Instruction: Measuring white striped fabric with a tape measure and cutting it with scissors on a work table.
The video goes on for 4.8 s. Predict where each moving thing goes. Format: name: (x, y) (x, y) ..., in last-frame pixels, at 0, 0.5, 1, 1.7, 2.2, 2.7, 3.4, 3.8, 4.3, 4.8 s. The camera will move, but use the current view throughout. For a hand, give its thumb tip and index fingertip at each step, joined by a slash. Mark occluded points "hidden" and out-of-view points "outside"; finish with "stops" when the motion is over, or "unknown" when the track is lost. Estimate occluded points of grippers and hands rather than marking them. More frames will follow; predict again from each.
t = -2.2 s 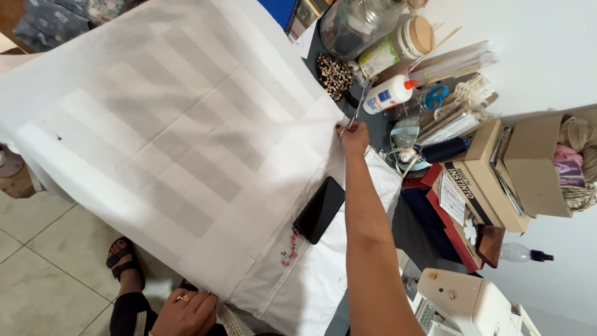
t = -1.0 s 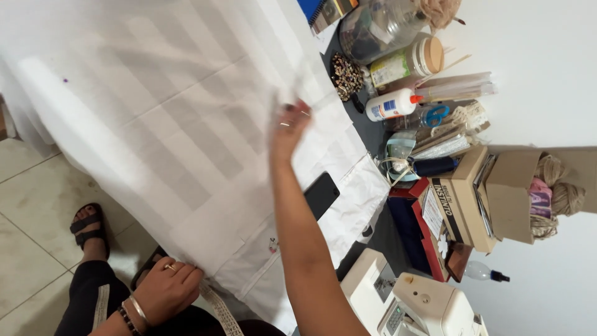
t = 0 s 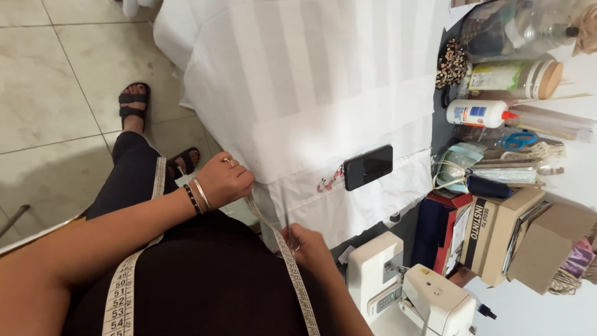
metal scissors: (285, 220) (274, 220) (270, 211) (271, 209) (280, 216) (269, 214) (266, 207) (267, 206) (269, 207) (264, 201)
left hand: (253, 181)/(242, 180) (251, 180)/(242, 182) (251, 182)/(241, 183) (250, 178)/(241, 179) (252, 159)/(242, 164) (251, 182)/(241, 184) stops
right hand: (275, 251)/(285, 239) (267, 253)/(279, 245) (257, 244)/(268, 239) (261, 243)/(268, 240) (274, 248)/(278, 245) (258, 249)/(268, 244) (253, 235)/(265, 231) (252, 235)/(267, 231) (253, 234)/(270, 231) (249, 230)/(265, 225)

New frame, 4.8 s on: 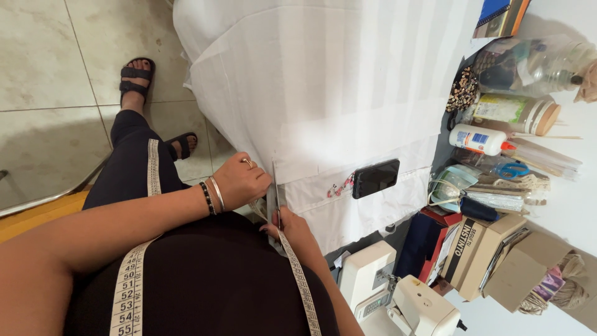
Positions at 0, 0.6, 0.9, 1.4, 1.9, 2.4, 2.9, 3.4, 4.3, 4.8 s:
metal scissors: (277, 201) (278, 197) (277, 197) (277, 187) (276, 186) (275, 175) (275, 167) (274, 162) (275, 147) (276, 138)
white striped fabric: (317, 98) (316, 95) (314, 93) (316, 91) (316, 88) (319, 83) (317, 78) (318, 74) (325, 49) (325, 50)
right hand: (260, 228)/(275, 224) (259, 225)/(276, 224) (260, 225)/(278, 223) (257, 215)/(275, 214) (257, 215)/(276, 215) (260, 206)/(274, 205) (267, 199)/(274, 199) (266, 195)/(275, 195) (257, 175)/(278, 181) (266, 162)/(278, 171)

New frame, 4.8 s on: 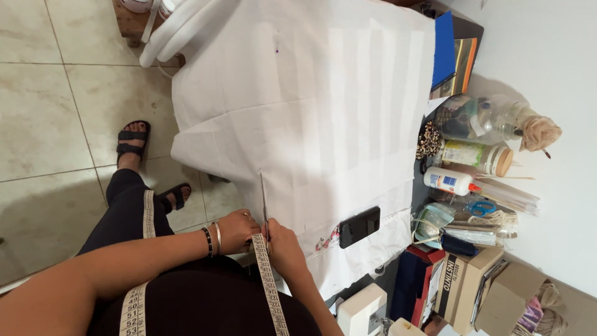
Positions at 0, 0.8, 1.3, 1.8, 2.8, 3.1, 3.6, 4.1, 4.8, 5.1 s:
metal scissors: (265, 209) (265, 200) (264, 191) (263, 177) (259, 161) (258, 151) (256, 144) (254, 133) (252, 115) (252, 113)
left hand: (255, 241)/(252, 239) (257, 244)/(253, 237) (261, 243)/(251, 237) (265, 242)/(254, 237) (269, 228)/(261, 231) (266, 227)/(259, 234) (267, 234)/(257, 230) (260, 236)/(255, 236) stops
right hand: (257, 233)/(269, 239) (255, 226)/(266, 227) (253, 217)/(264, 218) (250, 205)/(264, 207) (248, 187)/(264, 192) (243, 177)/(262, 181) (234, 170)/(258, 175) (233, 161)/(259, 166) (227, 144)/(260, 150) (229, 141)/(257, 147)

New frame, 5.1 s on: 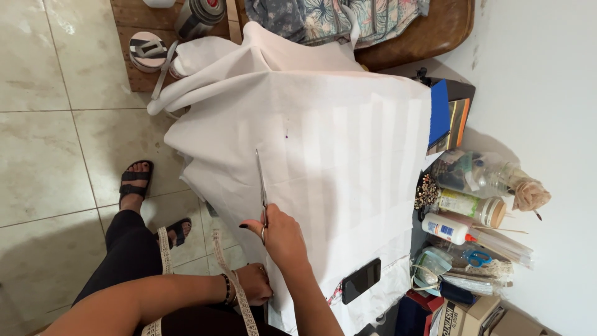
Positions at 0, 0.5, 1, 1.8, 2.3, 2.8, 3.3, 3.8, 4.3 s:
metal scissors: (264, 193) (263, 182) (261, 168) (260, 159) (280, 208) (340, 222) (322, 199) (303, 228) (231, 204)
white striped fabric: (303, 179) (302, 181) (302, 182) (301, 184) (308, 182) (323, 175) (341, 165) (325, 161) (313, 166)
left hand: (267, 294)/(262, 295) (265, 297)/(262, 297) (264, 297)/(261, 297) (257, 295)/(248, 296) (173, 237)/(174, 229) (156, 118)/(150, 103) (231, 126)/(239, 112) (221, 116)/(226, 112) (217, 114)/(225, 114)
right hand: (242, 223)/(269, 226) (242, 209)/(268, 216) (237, 197)/(268, 201) (239, 184)/(267, 193) (256, 234)/(276, 235) (319, 222)/(317, 227) (296, 200)/(305, 216) (298, 210)/(305, 227) (248, 208)/(235, 198)

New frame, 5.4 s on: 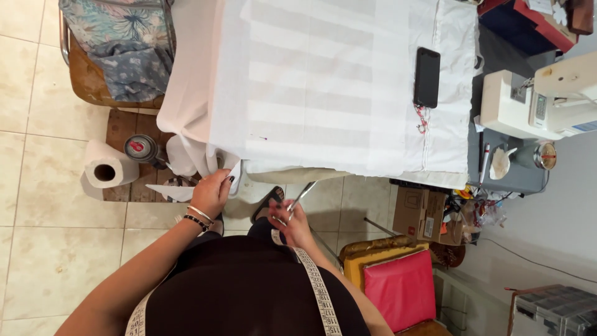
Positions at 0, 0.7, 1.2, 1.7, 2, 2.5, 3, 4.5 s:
metal scissors: (295, 203) (260, 200) (257, 201) (248, 193) (249, 193) (258, 198) (249, 197) (241, 184)
white striped fabric: (298, 89) (298, 85) (298, 91) (299, 89) (306, 70) (302, 75) (296, 90) (287, 88)
left hand: (231, 181)/(232, 174) (231, 183)/(227, 169) (226, 184)/(226, 179) (225, 200)/(229, 193) (220, 196)/(228, 186) (217, 197)/(216, 182) (214, 192)/(216, 184) (217, 199)/(229, 192)
right hand: (278, 207)/(283, 201) (251, 221)/(256, 215) (247, 221)/(253, 214) (240, 218)/(248, 214) (242, 215)/(248, 214) (252, 221)/(257, 215) (239, 224)/(244, 219) (224, 209)/(232, 209)

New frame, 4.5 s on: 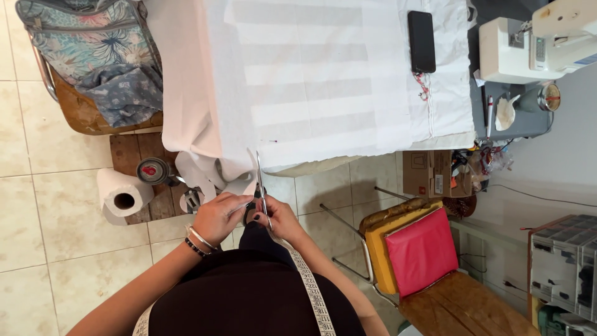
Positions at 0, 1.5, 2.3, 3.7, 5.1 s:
metal scissors: (262, 188) (261, 190) (287, 182) (288, 173) (258, 189)
right hand: (252, 214)/(259, 212) (251, 216)/(260, 213) (295, 204)/(306, 191) (301, 195)/(312, 177) (246, 211)/(253, 209)

